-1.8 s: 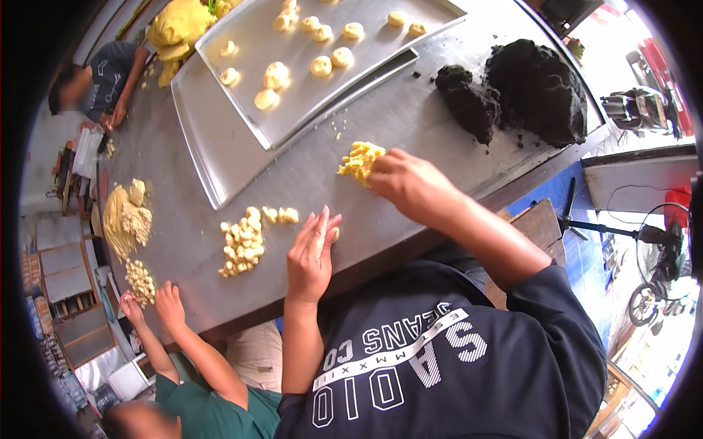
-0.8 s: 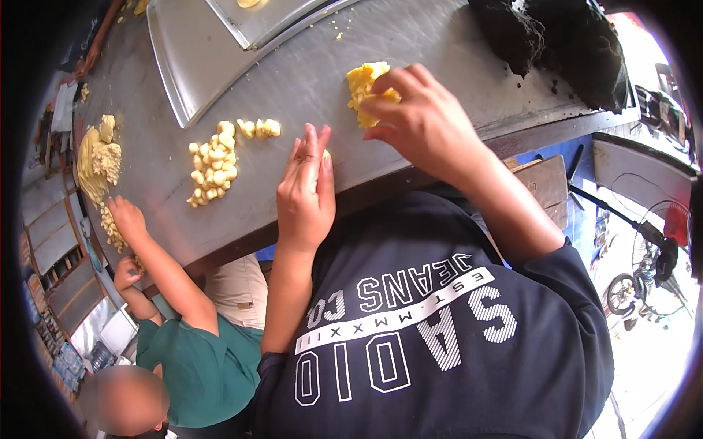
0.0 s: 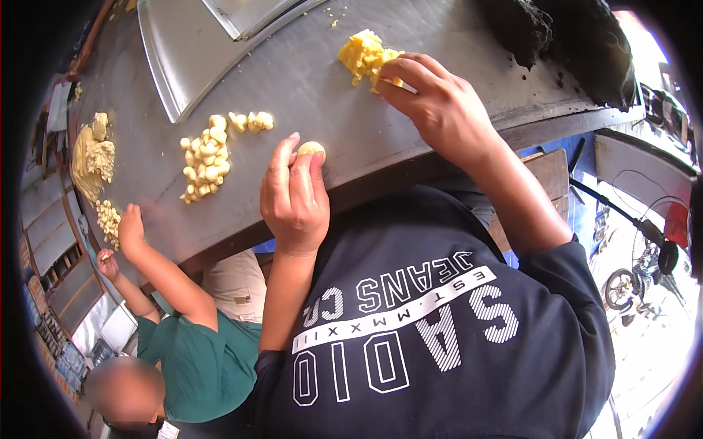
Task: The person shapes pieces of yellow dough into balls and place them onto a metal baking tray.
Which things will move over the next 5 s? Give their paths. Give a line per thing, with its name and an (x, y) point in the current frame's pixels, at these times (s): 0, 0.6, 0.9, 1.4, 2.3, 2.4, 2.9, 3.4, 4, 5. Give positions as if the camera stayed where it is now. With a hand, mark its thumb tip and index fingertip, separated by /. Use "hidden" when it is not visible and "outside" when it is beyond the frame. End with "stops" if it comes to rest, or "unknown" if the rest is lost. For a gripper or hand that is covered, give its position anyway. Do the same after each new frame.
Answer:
small pale dough piece: (237, 122) (237, 122) (258, 133) (296, 155) (298, 163) (297, 163) (288, 165) (299, 137) (327, 185) (314, 154)
small pinch of yellow filling: (389, 83) (383, 109) (390, 95) (401, 89) (383, 108) (381, 110) (370, 122) (309, 137) hidden hidden
left hand: (319, 155)/(307, 157) (312, 141)/(302, 134) (260, 115)/(241, 90) (303, 159)/(292, 143) (327, 95)/(311, 105) (334, 103)/(321, 111) (278, 160)/(272, 156) (303, 144)/(294, 123) (373, 203)/(338, 168) (330, 150)/(325, 141)
right hand: (402, 102)/(385, 91) (398, 122)/(382, 113) (388, 122)/(386, 105) (392, 111)/(383, 95) (395, 106)/(395, 98) (384, 101)/(388, 93) (381, 136)/(370, 113) (330, 152)/(319, 140) (329, 169)/(312, 136) (380, 120)/(378, 106)

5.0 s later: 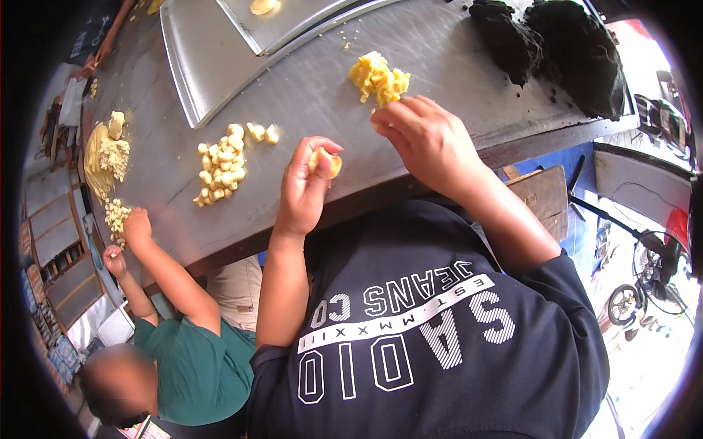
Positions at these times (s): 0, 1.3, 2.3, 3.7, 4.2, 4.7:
small pale dough piece: (325, 164) (306, 178) (316, 164) (326, 176) (323, 177) (320, 179)
crumbly yellow dough chunk: hidden (366, 63) (336, 50) (390, 127) (408, 95) (386, 114)
left hand: (340, 161)/(335, 154) (299, 161)/(310, 181) (332, 165)/(320, 137) (326, 180)/(325, 149) (339, 188)/(310, 147) (322, 163)/(310, 166)
right hand: (386, 136)/(384, 123) (366, 106)/(365, 97) (358, 56)/(343, 53) (409, 139)/(387, 130) (424, 103)/(412, 89) (395, 138)/(381, 124)

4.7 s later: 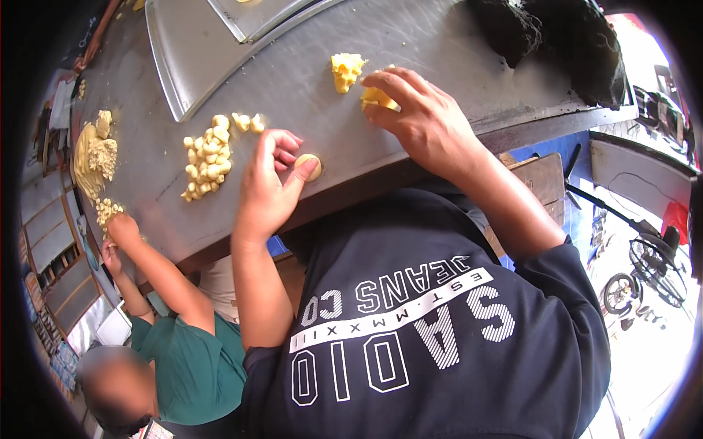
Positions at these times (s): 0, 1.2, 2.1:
crumbly yellow dough chunk: (378, 99) (371, 78) (366, 94)
left hand: (311, 151)/(298, 154) (255, 126)/(247, 128) (298, 159)/(286, 149)
right hand: (388, 123)/(373, 109) (376, 109)/(378, 102) (367, 138)/(372, 126)

